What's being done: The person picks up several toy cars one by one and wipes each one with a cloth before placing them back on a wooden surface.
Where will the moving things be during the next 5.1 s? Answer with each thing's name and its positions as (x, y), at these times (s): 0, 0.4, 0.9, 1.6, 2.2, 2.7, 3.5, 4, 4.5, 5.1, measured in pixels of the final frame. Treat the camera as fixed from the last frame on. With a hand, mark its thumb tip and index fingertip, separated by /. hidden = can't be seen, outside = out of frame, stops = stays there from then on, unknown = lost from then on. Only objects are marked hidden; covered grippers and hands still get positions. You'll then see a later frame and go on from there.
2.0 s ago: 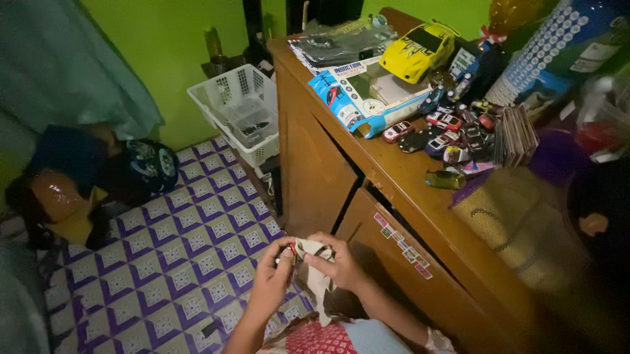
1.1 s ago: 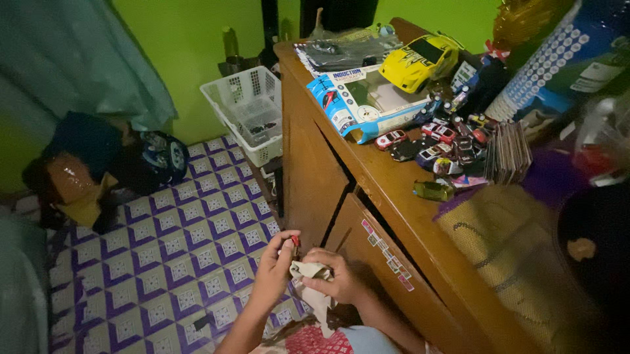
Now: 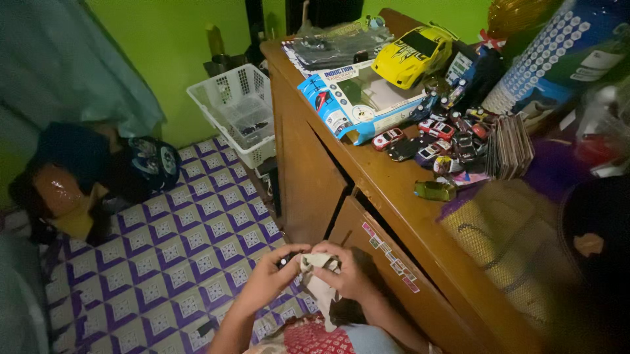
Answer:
beige cloth: (320, 284) (318, 280) (316, 278) (312, 281) (317, 277) (318, 273) (319, 283) (315, 273) (307, 282) (305, 271)
small red toy car: (288, 259) (289, 251) (292, 242) (289, 246) (291, 244) (293, 239) (294, 241) (288, 244) (287, 237) (280, 256)
left hand: (301, 261)/(309, 251) (299, 249)/(307, 242) (299, 241)/(307, 233) (299, 246)/(305, 235) (297, 245)/(304, 234) (302, 238)/(310, 228) (302, 235)/(310, 225) (298, 240)/(305, 231) (291, 234)/(300, 226) (277, 241)/(295, 241)
right hand: (313, 271)/(311, 258) (314, 262)/(312, 251) (311, 265)/(313, 251) (306, 271)/(304, 257) (312, 265)/(311, 251) (316, 252)/(312, 241) (313, 268)/(312, 255) (313, 252)/(311, 241) (302, 263)/(300, 254) (304, 248)/(301, 238)

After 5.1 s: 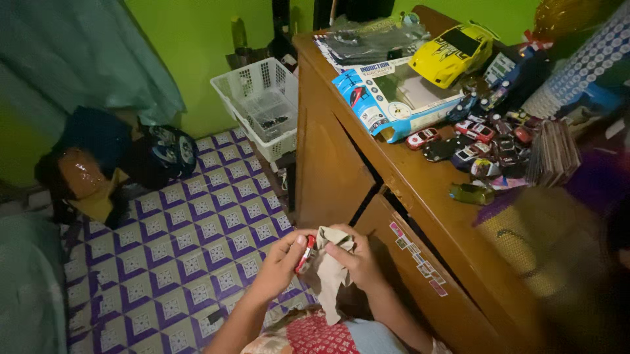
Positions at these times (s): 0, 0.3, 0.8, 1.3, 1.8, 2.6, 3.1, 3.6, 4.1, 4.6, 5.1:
beige cloth: (330, 269) (315, 279) (306, 285) (293, 304) (281, 317) (259, 330) (261, 315) (245, 333) (254, 323) (244, 331) (263, 306)
small red toy car: (306, 254) (292, 249) (283, 255) (273, 262) (263, 268) (238, 270) (236, 281) (223, 276) (229, 285) (223, 270) (220, 268)
left hand: (303, 238)/(320, 239) (288, 232)/(304, 231) (279, 240)/(293, 238) (267, 248)/(281, 243) (258, 261)/(270, 252) (235, 270)/(248, 259) (231, 282)/(243, 271) (222, 276)/(228, 264) (232, 286)/(237, 273) (222, 269)/(230, 259) (206, 251)/(224, 247)
right hand: (329, 246)/(327, 236) (311, 257)/(307, 250) (304, 258)/(299, 249) (297, 270)/(285, 258) (279, 281)/(271, 270) (257, 292)/(248, 289) (261, 276)/(254, 272) (239, 297)/(234, 287) (255, 283)/(249, 275) (236, 295)/(232, 283) (266, 268)/(263, 260)

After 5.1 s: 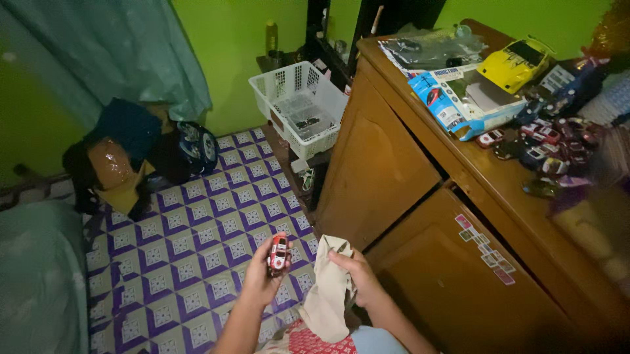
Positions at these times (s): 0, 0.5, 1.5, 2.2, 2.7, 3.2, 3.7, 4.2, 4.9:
beige cloth: (329, 289) (321, 240) (326, 185) (320, 191) (319, 246) (344, 281) (387, 289) (386, 294) (382, 290)
small red toy car: (279, 255) (268, 215) (296, 123) (303, 126) stops
left hand: (269, 237)/(284, 234) (262, 202)/(269, 202) (295, 106)/(298, 110) (279, 141)/(277, 143) (251, 228)/(255, 227) (258, 269)/(259, 263) (331, 220)/(330, 212) (497, 173)/(502, 156) (493, 164)/(491, 145)
right hand: (332, 253)/(326, 247) (324, 211)/(318, 212) (334, 167)/(328, 171) (330, 172)/(322, 175) (327, 218)/(316, 223) (352, 250)/(340, 255) (393, 257)/(384, 258) (397, 267)/(395, 272) (393, 264)/(386, 273)

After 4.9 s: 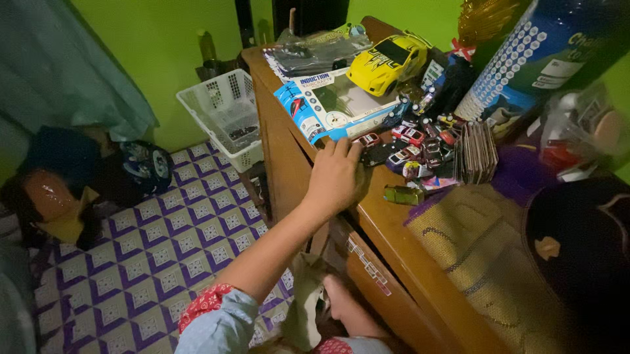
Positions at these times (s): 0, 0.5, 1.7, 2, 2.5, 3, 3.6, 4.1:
beige cloth: (305, 300) (305, 303) (306, 278) (302, 271) (298, 280) (296, 301) (304, 305) (306, 301)
small white toy car with black underside: (375, 155) (377, 154) (300, 207) (300, 227) (281, 246) (278, 255) (280, 274) (289, 267)
left hand: (362, 167)/(358, 147) (376, 170)/(373, 142) (289, 214)/(288, 216) (291, 239)/(286, 239) (286, 270)/(281, 224) (285, 279)/(284, 237) (284, 298)/(292, 256) (286, 291)/(296, 248)
right hand: (316, 271)/(310, 281) (316, 275)/(306, 281) (317, 250)/(314, 241) (306, 249)/(304, 239) (304, 253)/(302, 241) (298, 276)/(295, 262) (307, 278)/(304, 265) (315, 265)/(306, 255)

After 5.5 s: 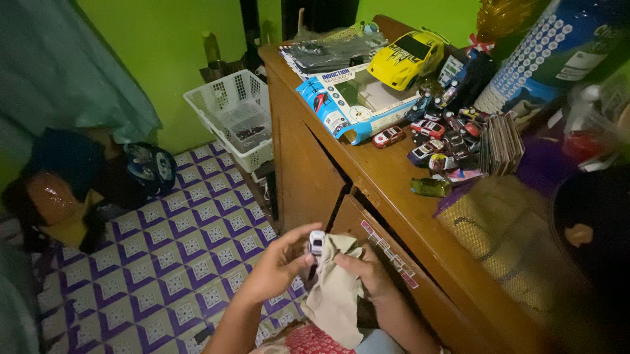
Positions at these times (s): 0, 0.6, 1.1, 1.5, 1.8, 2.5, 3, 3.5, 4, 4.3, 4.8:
beige cloth: (335, 289) (338, 282) (329, 285) (333, 276) (336, 277) (335, 280) (329, 293) (337, 284) (335, 284) (329, 293) (338, 278)
small white toy car with black underside: (317, 245) (319, 246) (311, 238) (312, 244) (314, 252) (311, 240) (309, 228) (315, 249) (316, 247) (315, 235) (318, 248)
left hand: (316, 260)/(323, 227) (319, 262)/(326, 229) (311, 253)/(314, 223) (313, 257)/(317, 228) (310, 264)/(321, 235) (314, 250)/(313, 212) (314, 241)/(309, 218) (322, 266)/(324, 236) (321, 264)/(325, 234) (315, 245)/(311, 221) (320, 260)/(318, 244)
right hand: (340, 259)/(328, 248) (342, 253)/(335, 243) (329, 258)/(325, 246) (337, 250)/(331, 237) (345, 248)/(339, 236) (345, 250)/(338, 239) (329, 264)/(326, 255) (339, 257)/(333, 246) (340, 256)/(333, 245) (330, 265)/(325, 256) (346, 250)/(341, 237)

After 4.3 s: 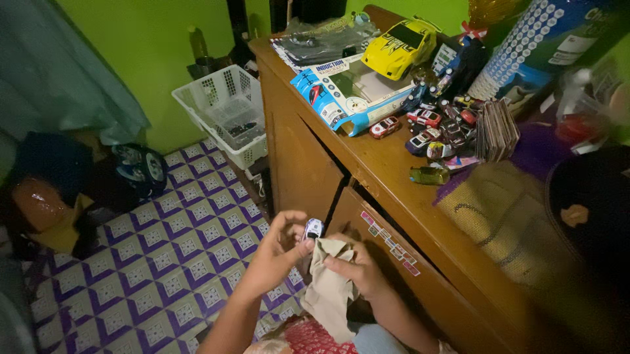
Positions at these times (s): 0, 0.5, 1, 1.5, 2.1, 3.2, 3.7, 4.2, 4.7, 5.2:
beige cloth: (329, 288) (337, 273) (339, 267) (332, 278) (330, 289) (331, 288) (340, 276) (342, 277) (348, 279) (351, 281)
small white toy car with black underside: (312, 231) (315, 245) (321, 245) (311, 237) (310, 238) (310, 234) (323, 249) (315, 195) (375, 147) hidden
left hand: (312, 242)/(307, 218) (319, 256)/(316, 241) (317, 255)/(320, 241) (312, 251)/(304, 230) (309, 252)/(303, 228) (313, 249)/(309, 223) (322, 267)/(323, 245) (318, 195)/(317, 173) (384, 149)/(376, 125) (389, 144)/(379, 134)
right hand: (329, 261)/(322, 252) (343, 245)/(338, 232) (348, 239)/(343, 233) (333, 252)/(329, 241) (328, 265)/(323, 257) (329, 264)/(323, 256) (347, 249)/(342, 236) (346, 254)/(341, 242) (348, 255)/(344, 243) (348, 255)/(345, 249)

